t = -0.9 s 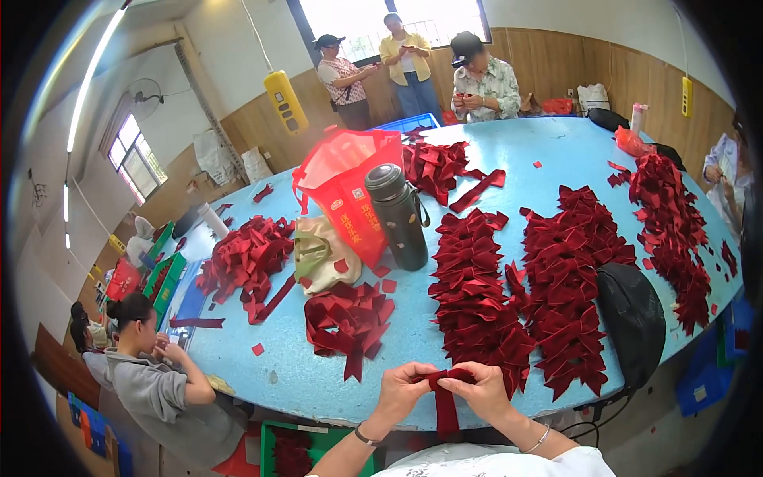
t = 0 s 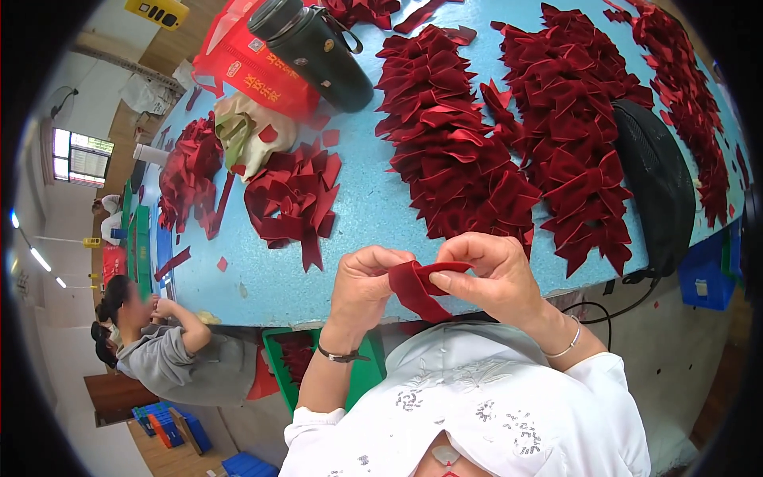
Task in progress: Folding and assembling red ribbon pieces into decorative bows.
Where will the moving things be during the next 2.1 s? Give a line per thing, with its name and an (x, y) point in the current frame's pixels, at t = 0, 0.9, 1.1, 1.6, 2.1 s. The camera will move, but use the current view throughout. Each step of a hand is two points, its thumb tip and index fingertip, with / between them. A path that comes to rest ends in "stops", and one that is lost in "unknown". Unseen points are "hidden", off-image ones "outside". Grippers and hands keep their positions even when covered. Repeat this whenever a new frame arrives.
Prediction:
left hand: (404, 273)/(402, 266) (413, 274)/(411, 263) (420, 273)/(417, 263) (411, 276)/(410, 263) (412, 272)/(412, 259)

